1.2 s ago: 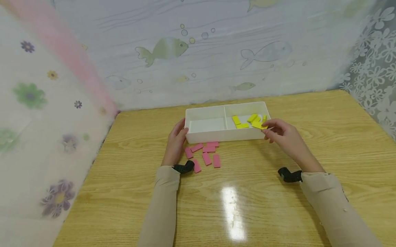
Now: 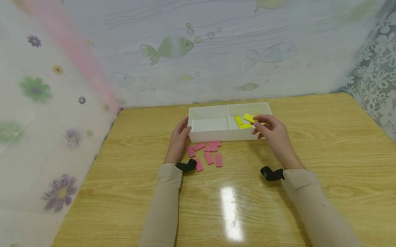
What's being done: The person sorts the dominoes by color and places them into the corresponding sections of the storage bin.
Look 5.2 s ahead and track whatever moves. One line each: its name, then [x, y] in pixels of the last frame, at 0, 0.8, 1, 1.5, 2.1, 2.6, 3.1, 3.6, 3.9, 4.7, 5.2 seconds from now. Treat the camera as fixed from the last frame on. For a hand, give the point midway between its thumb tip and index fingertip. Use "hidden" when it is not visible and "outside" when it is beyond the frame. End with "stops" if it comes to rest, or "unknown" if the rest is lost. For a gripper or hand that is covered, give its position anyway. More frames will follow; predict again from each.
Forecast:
yellow domino: [249, 118] [242, 112] [239, 112] [241, 110] [238, 114] [238, 116] [239, 120] stops
right hand: [252, 121] [244, 115] [243, 114] [244, 115] [244, 117] [242, 119] [243, 119] [253, 113] [257, 112] [277, 107] [272, 112]

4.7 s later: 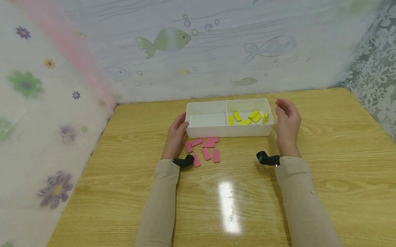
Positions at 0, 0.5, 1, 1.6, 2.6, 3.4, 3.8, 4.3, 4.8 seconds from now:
left hand: [185, 117] [185, 117] [185, 117] [185, 117] [191, 116] [214, 143] [217, 152] [216, 157] [215, 155]
right hand: [275, 103] [270, 108] [269, 111] stops

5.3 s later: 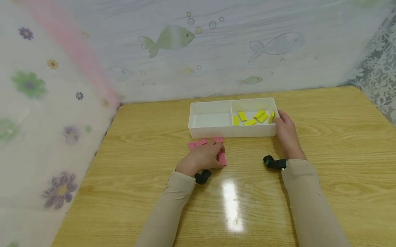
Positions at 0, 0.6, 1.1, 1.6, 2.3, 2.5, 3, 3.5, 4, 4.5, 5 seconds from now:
pink domino: [222, 158] [220, 154] [215, 148] [212, 137] [206, 118] [206, 119] [213, 125] [216, 123] [214, 122] stops
left hand: [221, 160] [220, 154] [217, 151] [215, 141] [205, 123] [205, 123] [210, 126] [211, 125] [211, 125] [210, 125] [210, 128]

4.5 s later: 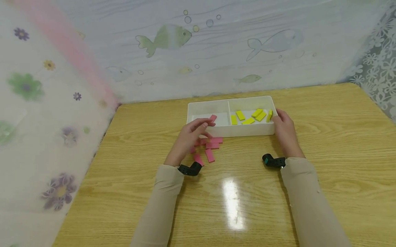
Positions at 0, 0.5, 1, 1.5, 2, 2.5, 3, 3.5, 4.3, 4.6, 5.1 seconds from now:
pink domino: [216, 140] [216, 140] [216, 140] [221, 140] [224, 142] [226, 146] [225, 148] [226, 150] [226, 147] [222, 143] [219, 138]
left hand: [208, 124] [209, 127] [213, 133] [218, 140] [223, 145] [223, 148] [223, 149] [223, 150] [225, 144] [219, 139] [216, 137]

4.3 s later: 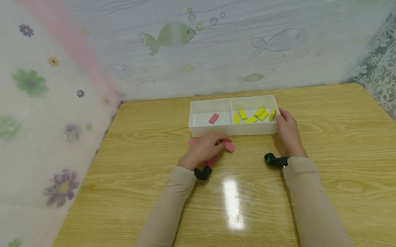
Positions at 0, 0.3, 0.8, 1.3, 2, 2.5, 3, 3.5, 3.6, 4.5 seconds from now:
pink domino: [228, 146] [225, 142] [221, 137] [217, 128] [210, 122] [207, 115] [205, 115] [204, 117] [203, 116] [195, 120]
left hand: [227, 143] [221, 138] [218, 136] [213, 129] [207, 123] [203, 118] [199, 117] [201, 118] [201, 117] [194, 114]

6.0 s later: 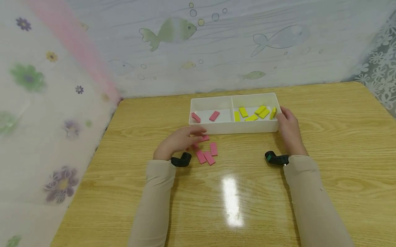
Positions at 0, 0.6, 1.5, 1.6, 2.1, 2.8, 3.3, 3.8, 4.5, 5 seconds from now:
pink domino: [204, 138] [208, 145] [210, 146] [210, 147] [208, 145] [207, 145] [209, 140] [212, 135] [211, 123] [208, 112]
left hand: [204, 135] [209, 142] [211, 146] [211, 146] [208, 144] [207, 142] [207, 137] [208, 134] [207, 124] [205, 118]

